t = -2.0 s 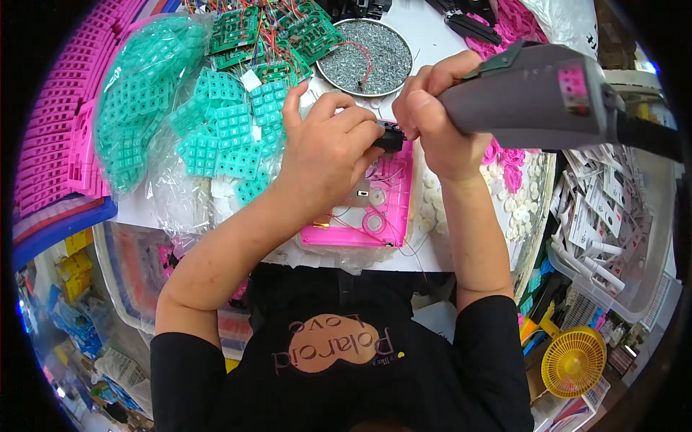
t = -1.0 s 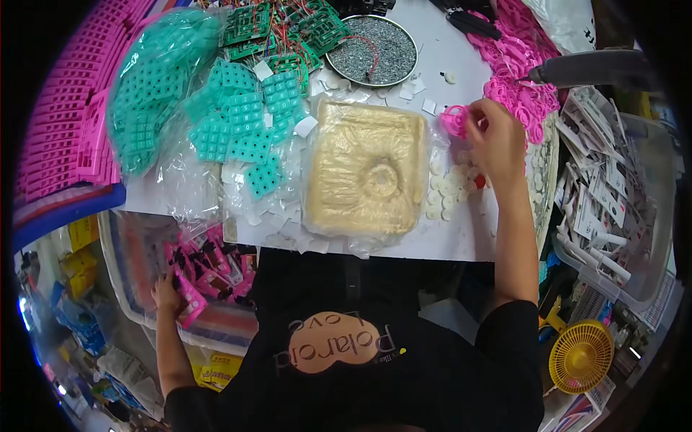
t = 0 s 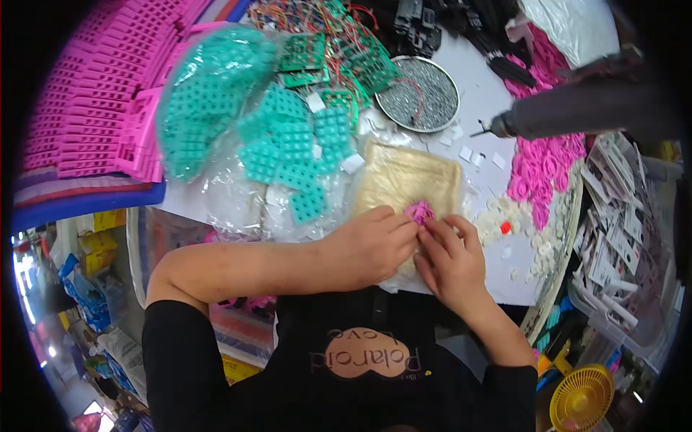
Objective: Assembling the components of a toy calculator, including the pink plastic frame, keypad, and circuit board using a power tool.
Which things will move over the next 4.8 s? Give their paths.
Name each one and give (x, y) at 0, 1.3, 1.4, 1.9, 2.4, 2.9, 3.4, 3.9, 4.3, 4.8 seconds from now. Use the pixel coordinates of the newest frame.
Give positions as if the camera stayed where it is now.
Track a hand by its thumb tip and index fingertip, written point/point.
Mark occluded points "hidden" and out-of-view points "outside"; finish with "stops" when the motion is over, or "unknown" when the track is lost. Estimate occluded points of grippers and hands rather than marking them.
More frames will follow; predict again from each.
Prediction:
pink round dial knob: (419, 214) (417, 219) (421, 218) (415, 223) (406, 214) (432, 221) stops
pink plastic calculator frame: hidden (204, 25) (204, 25) (203, 41) (187, 40) outside (433, 239) (415, 221) (436, 218) (424, 221)
white printed faceplate: hidden hidden hidden hidden hidden hidden hidden (619, 158) (532, 273) (385, 218)
left hand: (388, 272)/(413, 240) (326, 65)/(322, 57) (333, 31)/(325, 24) (204, 59)/(188, 55) (179, 54)/(166, 55) (172, 6)/(164, 10) (378, 239)/(384, 198) (365, 226)/(376, 199) (348, 182)/(403, 191) (357, 233)/(350, 180)
right hand: (424, 257)/(424, 230) (427, 254)/(428, 229) (431, 251)/(431, 229) (426, 253)/(425, 235) (414, 246)/(417, 235) (430, 236)/(443, 201) (439, 263)/(425, 248) (618, 166)/(620, 159) (553, 298)/(577, 278) (434, 248)/(437, 191)

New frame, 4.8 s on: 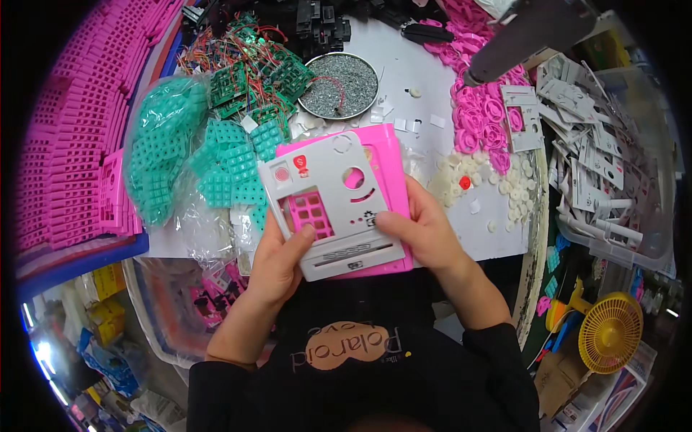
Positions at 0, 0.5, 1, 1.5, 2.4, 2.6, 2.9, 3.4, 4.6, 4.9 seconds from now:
pink plastic calculator frame: (351, 194) (334, 185) (325, 189) (312, 190) (298, 190) (303, 203) (326, 210) (338, 204) (341, 211) (349, 205)
white printed faceplate: (330, 205) (312, 216) (306, 221) (291, 211) (272, 217) (296, 230) (320, 238) (335, 226) (345, 181) (347, 173)
left hand: (308, 226)/(295, 182) (290, 224)/(240, 161) (286, 239)/(245, 177) (256, 213)/(231, 176) (220, 212)/(213, 178) (241, 210)/(243, 183) (267, 225)/(262, 199) (262, 181)/(291, 185) (279, 181)/(292, 159) (316, 218)/(321, 188)
right hand: (378, 219)/(372, 167) (366, 205)/(349, 172) (336, 240)/(334, 176) (336, 265)/(320, 202) (335, 278)/(323, 239) (350, 245)/(347, 210) (363, 212)/(361, 190) (387, 197)/(382, 177) (395, 195)/(384, 177) (403, 186)/(383, 172)

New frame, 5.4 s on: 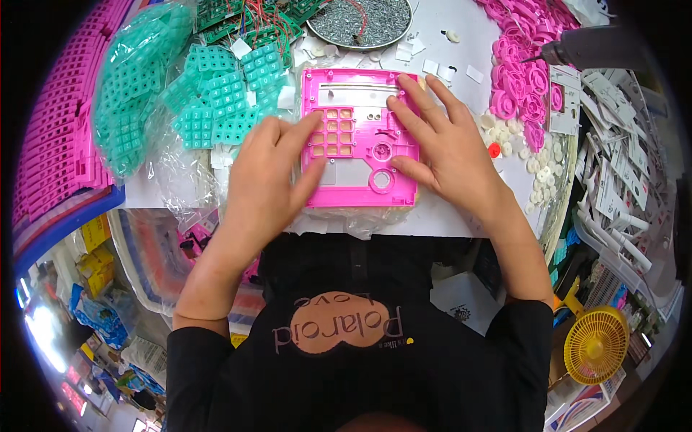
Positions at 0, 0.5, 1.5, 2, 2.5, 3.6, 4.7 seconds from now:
grey electric screwdriver: (600, 48) (600, 48) (600, 48) (600, 48) (606, 90) (581, 233) (574, 179)
small white plastic disc: hidden (487, 126) (422, 141) (380, 152) stops
left hand: (316, 158)/(320, 117) (364, 193)/(378, 166) (345, 169)/(341, 157) (351, 52)/(339, 45) outside (379, 189)/(379, 163) (371, 187)/(382, 159)
right hand: (395, 157)/(395, 104) (493, 127)/(492, 111) (387, 151)/(402, 150) (430, 115)/(451, 120) unknown

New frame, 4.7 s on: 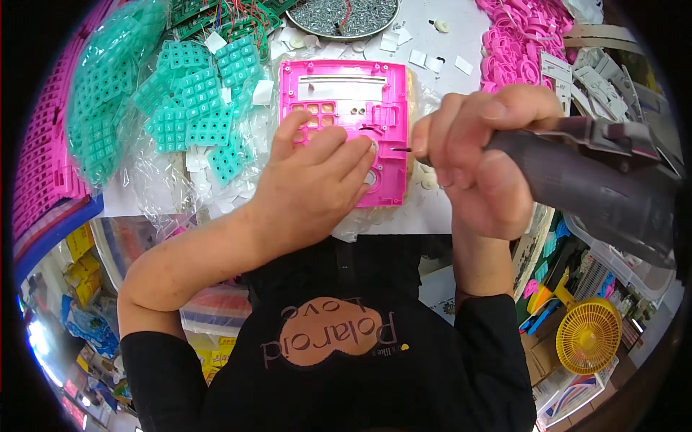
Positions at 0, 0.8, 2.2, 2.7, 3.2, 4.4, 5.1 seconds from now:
grey electric screwdriver: (573, 178) (529, 179) (547, 160) (559, 168) (558, 163) (548, 153) (549, 157)
left hand: (356, 185)/(368, 156) (347, 178)/(358, 163) (347, 180)/(373, 155) (339, 183)/(365, 165) (338, 183)/(367, 158) (349, 177)/(363, 157) (344, 180)/(365, 159)
right hand: (485, 161)/(487, 85) (378, 163)/(407, 128) (449, 154)/(448, 87) (481, 159)/(479, 79) (485, 194)/(480, 105) (466, 202)/(468, 102) (466, 158)/(463, 78)

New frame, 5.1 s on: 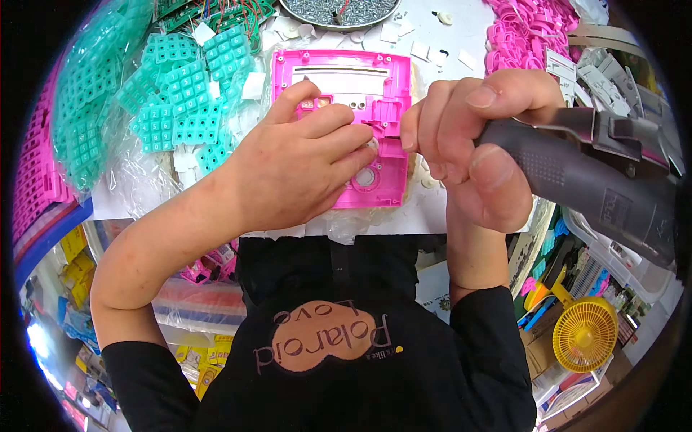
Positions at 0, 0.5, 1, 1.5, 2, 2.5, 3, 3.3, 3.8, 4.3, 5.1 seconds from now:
grey electric screwdriver: (573, 173) (564, 179) (545, 181) (517, 250) (593, 181) outside hidden (585, 165) (548, 177) (544, 185) (529, 241)
pink plastic calculator frame: (342, 124) (342, 124) (342, 124) (343, 117) (342, 126) (346, 151) (346, 151) (346, 151) (341, 127) stops
white printed faceplate: (341, 83) (342, 83) (344, 82) (345, 83) (342, 84) (345, 87) (349, 91) (352, 94) (341, 83) stops
left hand: (340, 178)/(363, 157) (334, 177)/(362, 154) (329, 180)/(352, 159) (335, 176)/(348, 166) (316, 179)/(353, 158) (405, 35)/outside unknown
right hand: (485, 169)/(483, 76) (459, 176)/(461, 92) (400, 169)/(420, 109) (353, 191)/(383, 162) (562, 190)/(563, 86) outside outside (429, 134)/(456, 89) (370, 147)/(408, 127) (378, 148)/(409, 124) (378, 197)/(420, 168)

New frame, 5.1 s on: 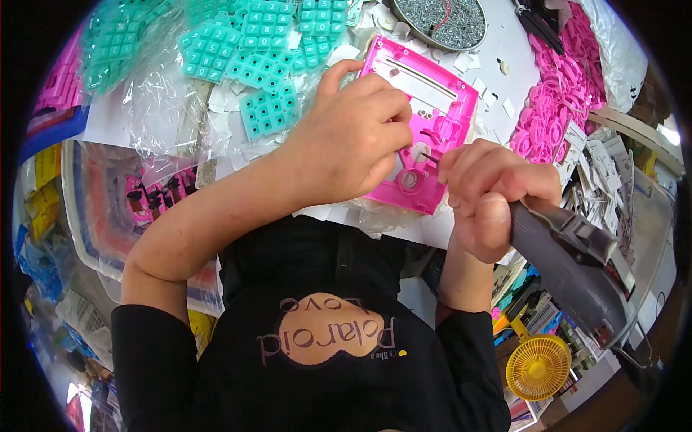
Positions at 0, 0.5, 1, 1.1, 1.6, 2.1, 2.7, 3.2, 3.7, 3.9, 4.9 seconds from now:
grey electric screwdriver: (562, 259) (566, 247) (576, 260) (587, 257) (620, 233) (620, 198) hidden hidden (600, 138) (600, 138) hidden
pink round dial knob: hidden hidden hidden hidden hidden hidden hidden (483, 105) (484, 120) (471, 123) (396, 181)
pink plastic calculator frame: (413, 125) (415, 124) (415, 126) (416, 127) (407, 132) (417, 134) (447, 126) (496, 100) (490, 112) (485, 114) (480, 113)
white printed faceplate: (417, 86) (417, 86) (418, 87) (419, 88) (413, 81) (428, 92) (447, 82) hidden hidden hidden hidden
small white plastic disc: (419, 152) (419, 152) (419, 152) (419, 152) (419, 152) (419, 152) (452, 138) hidden hidden hidden hidden
left hand: (380, 145)/(395, 144) (381, 145)/(395, 142) (383, 146)/(396, 142) (390, 146)/(402, 140) (417, 139)/(417, 135) (394, 173)/(427, 136) (381, 194)/(372, 179) (409, 159)/(348, 152) (402, 172)/(355, 163) (399, 173)/(350, 162) (396, 181)/(353, 170)
right hand: (471, 201)/(502, 190) (481, 193)/(508, 170) (499, 226)/(523, 181) (534, 243)/(553, 179) (621, 227)/(638, 188) (606, 176)/(619, 140) (474, 174)/(479, 142) (469, 117)/(459, 69) (466, 130)/(462, 89) (460, 134)/(462, 96) (403, 195)/(399, 139)

